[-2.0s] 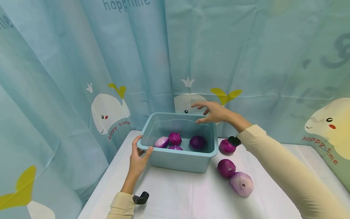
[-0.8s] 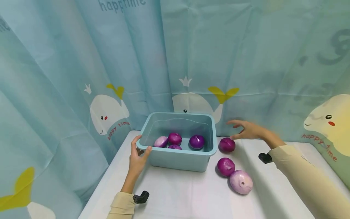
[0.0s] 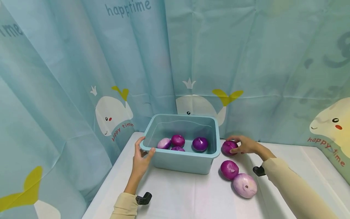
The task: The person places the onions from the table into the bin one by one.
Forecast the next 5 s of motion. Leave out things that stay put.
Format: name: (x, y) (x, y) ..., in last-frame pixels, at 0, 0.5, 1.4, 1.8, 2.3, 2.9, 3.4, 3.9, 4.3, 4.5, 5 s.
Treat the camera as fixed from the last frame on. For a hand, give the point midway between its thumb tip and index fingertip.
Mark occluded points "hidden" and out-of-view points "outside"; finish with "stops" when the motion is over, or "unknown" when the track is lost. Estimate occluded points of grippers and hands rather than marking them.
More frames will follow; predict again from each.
dark purple onion: (230, 148) (230, 148) (241, 133) (249, 121) (249, 119) (217, 117) (191, 122) (185, 127) (194, 151) stops
right hand: (229, 148) (229, 148) (240, 134) (247, 121) (246, 120) (216, 118) (189, 122) (183, 128) (182, 125) (182, 124) (203, 125)

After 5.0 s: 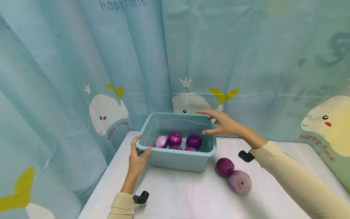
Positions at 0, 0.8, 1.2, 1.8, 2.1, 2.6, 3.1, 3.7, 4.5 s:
large pale purple onion: (240, 182) (240, 182) (240, 182) (240, 182) (240, 182) (244, 163) (245, 129) (248, 114) (203, 114)
right hand: (200, 123) (241, 151) (239, 167) (240, 181) (240, 181) (242, 162) (246, 129) (248, 114) (201, 113)

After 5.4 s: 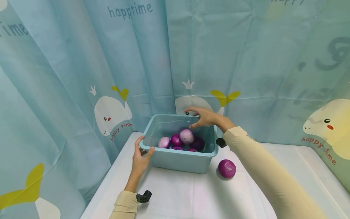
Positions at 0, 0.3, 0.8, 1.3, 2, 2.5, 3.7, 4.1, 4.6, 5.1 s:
magenta onion: (227, 168) (227, 168) (227, 168) (227, 168) (227, 168) (227, 168) (229, 169) (237, 150) (242, 129) (242, 124)
right hand: (187, 120) (188, 119) (199, 118) (228, 127) (235, 136) (226, 155) (227, 166) (235, 148) (240, 127) (241, 122)

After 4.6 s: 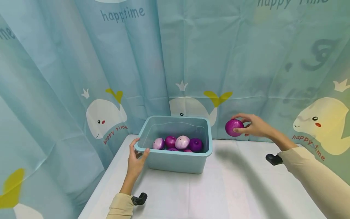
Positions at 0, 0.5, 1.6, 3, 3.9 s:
magenta onion: (235, 128) (235, 123) (192, 116) (168, 145) (168, 145)
right hand: (233, 127) (234, 122) (190, 114) (177, 117) (233, 127)

